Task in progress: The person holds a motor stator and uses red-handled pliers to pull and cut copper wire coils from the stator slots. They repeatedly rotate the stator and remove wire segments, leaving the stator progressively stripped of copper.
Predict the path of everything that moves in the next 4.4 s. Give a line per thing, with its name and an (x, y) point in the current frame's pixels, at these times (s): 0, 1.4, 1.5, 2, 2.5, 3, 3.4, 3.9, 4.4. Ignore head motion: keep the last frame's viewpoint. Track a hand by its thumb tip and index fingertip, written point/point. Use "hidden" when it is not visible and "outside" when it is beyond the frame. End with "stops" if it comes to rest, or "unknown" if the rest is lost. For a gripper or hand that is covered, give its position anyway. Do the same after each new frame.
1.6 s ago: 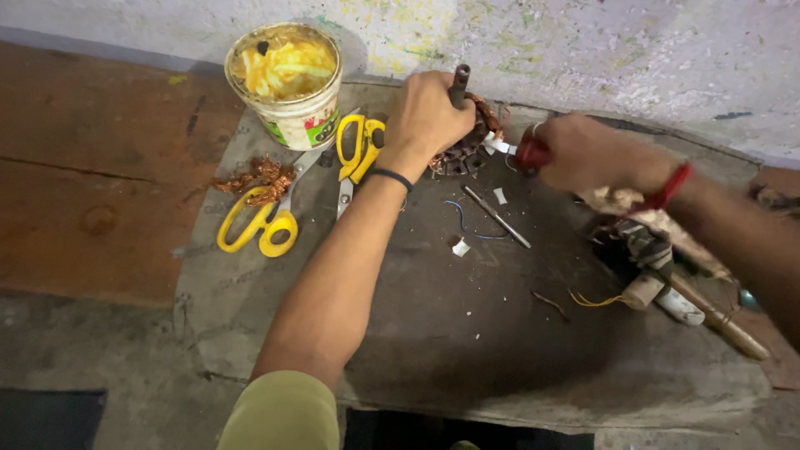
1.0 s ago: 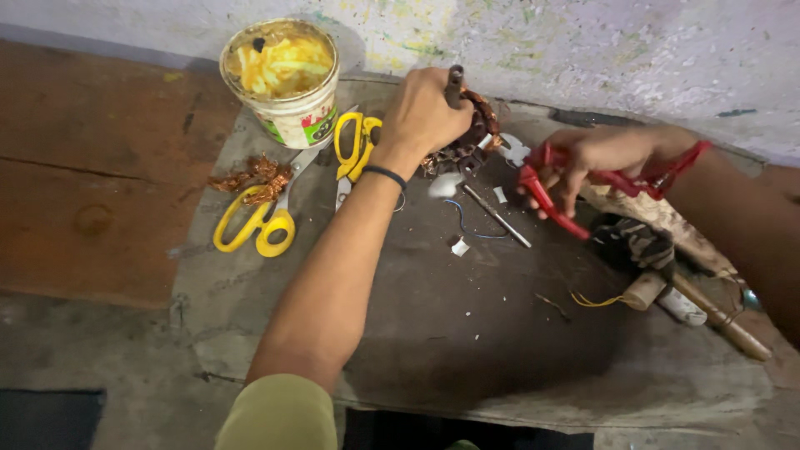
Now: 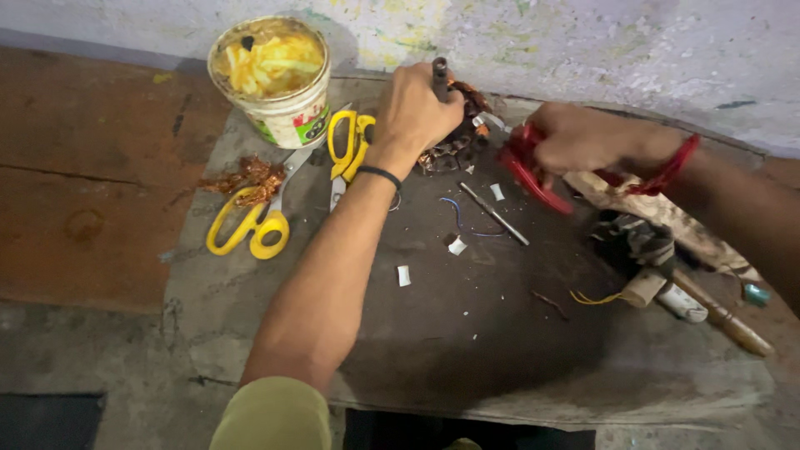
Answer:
motor stator with shaft and copper windings: (450, 126) (432, 126) (432, 128) (433, 123) (435, 126) (445, 122) stops
red-handled pliers: (522, 153) (554, 147) (549, 155) (534, 140) (519, 141) (524, 144) (529, 129) (536, 127) (530, 118)
copper wire coil bundle: (472, 100) hidden hidden hidden (469, 132) (483, 111) stops
left hand: (451, 89)/(447, 91) (435, 72)/(397, 33) (449, 87)/(411, 54) (435, 94)/(417, 98) (445, 98)/(427, 92) (444, 87)/(421, 105) (447, 92)/(433, 101) (447, 91)/(427, 103) (448, 88)/(430, 95)
right hand: (545, 166)/(535, 170) (554, 171)/(559, 150) (555, 175)/(557, 148) (558, 171)/(537, 111) (529, 174)/(515, 106) (545, 165)/(541, 154) (536, 175)/(520, 111) (556, 142)/(543, 143) (536, 130)/(522, 93)

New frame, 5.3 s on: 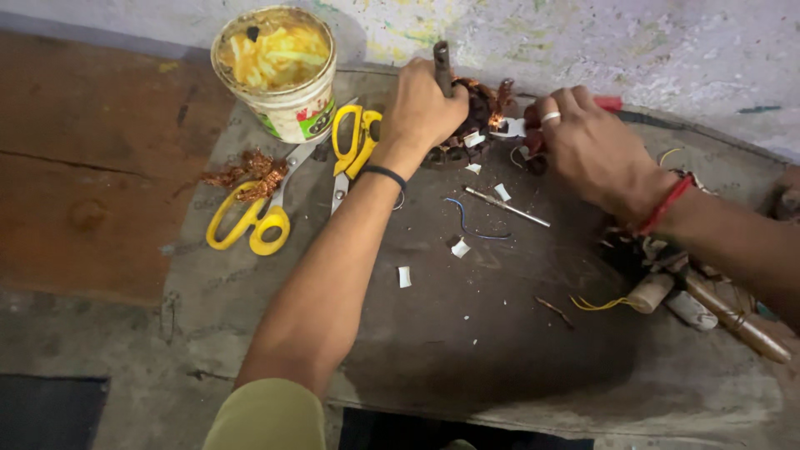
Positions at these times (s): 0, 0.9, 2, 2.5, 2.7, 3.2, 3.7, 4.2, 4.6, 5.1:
motor stator with shaft and copper windings: (462, 119) (463, 113) (457, 91) (466, 106) (469, 103) (449, 116) (450, 120) (453, 125) (455, 128) (448, 129)
red-handled pliers: (544, 127) (546, 133) (436, 156) (277, 173) (309, 171) (599, 164) (639, 203) stops
copper wire coil bundle: (501, 106) (501, 103) (366, 127) (245, 163) (249, 175) stops
small white insulation piece: (474, 139) (474, 139) hidden hidden hidden (473, 132) (439, 248) stops
small white insulation piece: (474, 167) (474, 167) (474, 167) (474, 167) (474, 167) (474, 167) hidden hidden hidden (513, 257)
left hand: (460, 85)/(441, 89) (461, 87)/(445, 86) (462, 98)/(444, 86) (462, 85)/(445, 75) (464, 91)/(446, 81) (467, 82)/(448, 69) (460, 86)/(453, 82) (481, 88)/(458, 83) (494, 88)/(458, 84) (484, 90)/(451, 77)
right hand: (553, 139)/(548, 109) (556, 155)/(555, 129) (470, 171)/(454, 160) (335, 179)/(329, 171) (356, 182)/(344, 173) (601, 173)/(621, 164) (470, 172)/(470, 147) (442, 204)/(455, 146) (443, 202)/(444, 178) (496, 212)/(484, 184)

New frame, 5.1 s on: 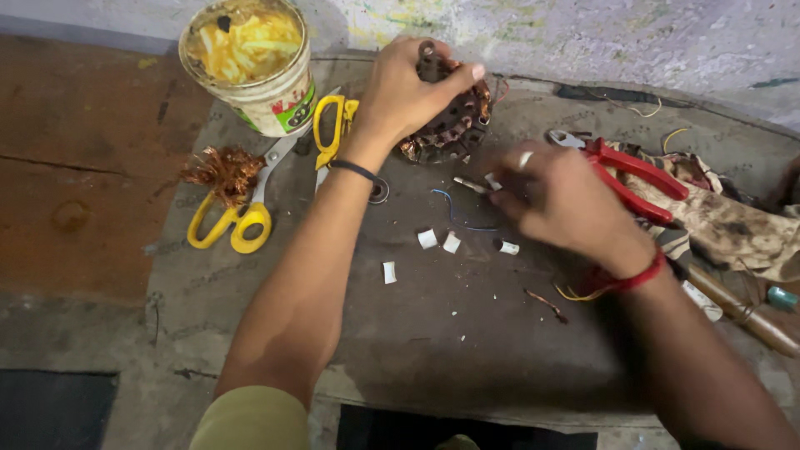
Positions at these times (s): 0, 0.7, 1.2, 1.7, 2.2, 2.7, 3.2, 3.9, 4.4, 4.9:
motor stator with shaft and copper windings: (444, 115) (437, 111) (445, 116) (459, 112) stops
thin metal rod: (481, 190) (488, 194) (547, 123) (535, 124) (560, 126) (575, 121) (568, 109) (561, 113) (546, 112) (532, 116)
left hand: (480, 72)/(447, 60) (462, 106)/(436, 46) (463, 123)/(457, 53) (487, 84)/(468, 68) (507, 92)/(470, 63) (500, 87)/(467, 72) (488, 73)/(465, 68) (489, 80)/(457, 70) (502, 94)/(462, 68) (502, 94)/(464, 70)
right hand: (494, 200)/(481, 172) (497, 201)/(493, 189) (533, 138)/(583, 73) (522, 124)/(561, 84) (541, 121)/(581, 90) (552, 119)/(591, 97) (580, 96)/(611, 74) (548, 104)/(588, 74) (533, 113)/(571, 81) (528, 122)/(567, 90)

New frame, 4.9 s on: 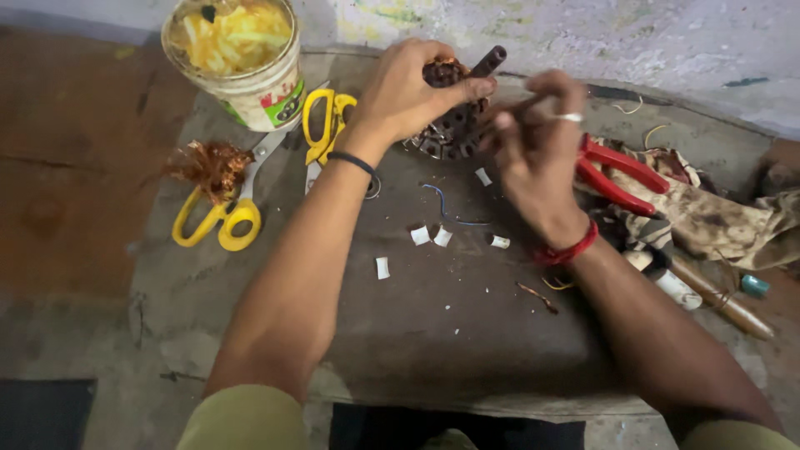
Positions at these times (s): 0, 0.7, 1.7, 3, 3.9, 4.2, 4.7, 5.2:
thin metal rod: (515, 112) (557, 118) (563, 120) (560, 122) (513, 136) (496, 140) (500, 133) (484, 133)
left hand: (485, 92)/(448, 68) (491, 88)/(448, 69) (488, 92)/(445, 71) (486, 106)/(450, 64) (471, 105)/(438, 66) stops
right hand: (511, 119)/(548, 88) (540, 114)/(578, 92) (531, 113)/(576, 97) (543, 117)/(579, 105) (505, 130)/(530, 118) (492, 139)/(513, 120) (497, 131)/(521, 108) (485, 138)/(505, 116)

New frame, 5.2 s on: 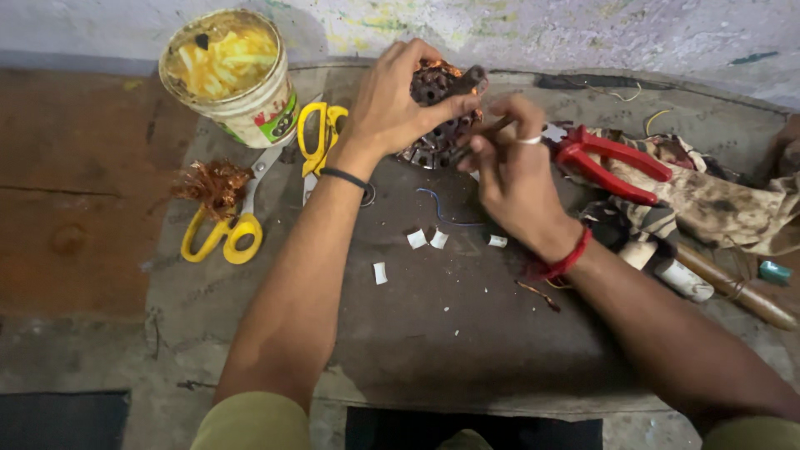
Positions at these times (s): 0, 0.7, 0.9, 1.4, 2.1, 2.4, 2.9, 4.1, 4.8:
thin metal rod: (484, 132) (504, 131) (498, 132) (504, 127) (524, 118) (503, 119) (515, 117) (524, 113) (524, 117)
right hand: (485, 137)/(503, 114) (495, 134)/(521, 110) (488, 136)/(516, 110) (494, 138)/(525, 101) (510, 116)/(535, 89) (503, 124)/(518, 88) (517, 111)/(547, 88) (516, 112)/(538, 90) (515, 107)/(545, 87)

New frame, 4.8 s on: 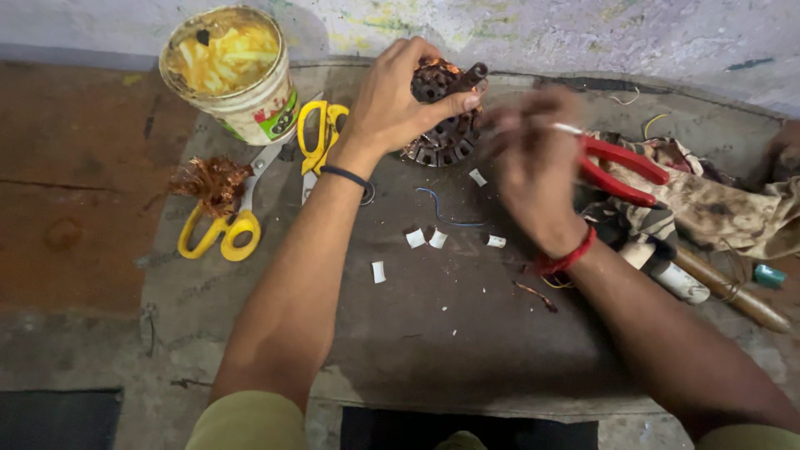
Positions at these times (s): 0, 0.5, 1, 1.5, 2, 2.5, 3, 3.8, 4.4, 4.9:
motor stator with shaft and copper windings: (438, 112) (438, 113) (438, 112) (431, 98) (394, 71) (388, 69) (422, 94) (429, 99) (436, 104) (429, 108)
thin metal rod: (522, 120) (537, 122) (530, 117) (566, 106) (565, 102) (549, 109) (540, 116) (493, 148) (498, 114) (506, 116)
left hand: (473, 102)/(432, 65) (472, 100)/(433, 67) (473, 100)/(430, 62) (439, 53)/(411, 61) (346, 4)/(385, 37) outside/(378, 31) (412, 31)/(411, 56) (448, 75)/(407, 48) (460, 95)/(430, 51) (450, 103)/(425, 56)
right hand: (514, 111)/(544, 91) (528, 115)/(542, 106) (514, 111)/(534, 95) (578, 99)/(610, 85) (582, 85)/(606, 80) (564, 86)/(587, 77) (553, 93)/(572, 78) (493, 136)/(503, 94) (497, 111)/(514, 87) (493, 117)/(518, 92)

